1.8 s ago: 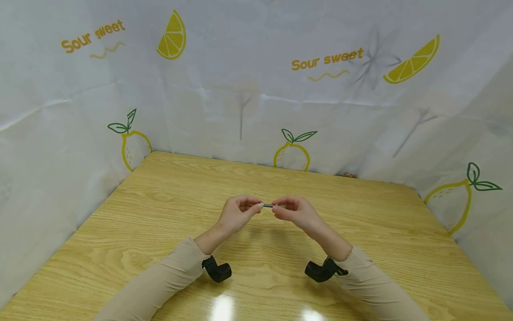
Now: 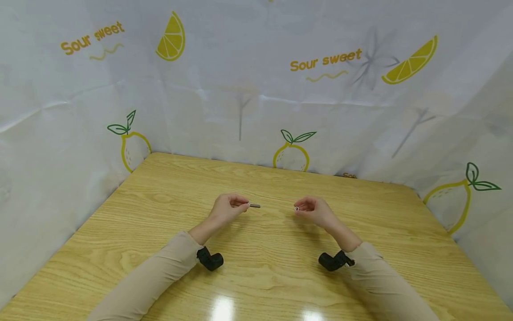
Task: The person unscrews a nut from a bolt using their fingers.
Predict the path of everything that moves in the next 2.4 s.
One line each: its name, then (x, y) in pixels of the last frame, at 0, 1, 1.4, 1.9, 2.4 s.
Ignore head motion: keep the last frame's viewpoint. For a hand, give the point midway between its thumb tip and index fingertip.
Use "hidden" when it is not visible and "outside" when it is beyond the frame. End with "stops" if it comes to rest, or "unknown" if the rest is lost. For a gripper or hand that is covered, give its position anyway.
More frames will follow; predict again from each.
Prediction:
silver metal bolt: (253, 205) (251, 212) (250, 214) stops
small silver nut: (297, 209) (297, 217) stops
left hand: (255, 205) (253, 211) (252, 213) (251, 215) (250, 218)
right hand: (301, 210) (302, 219) stops

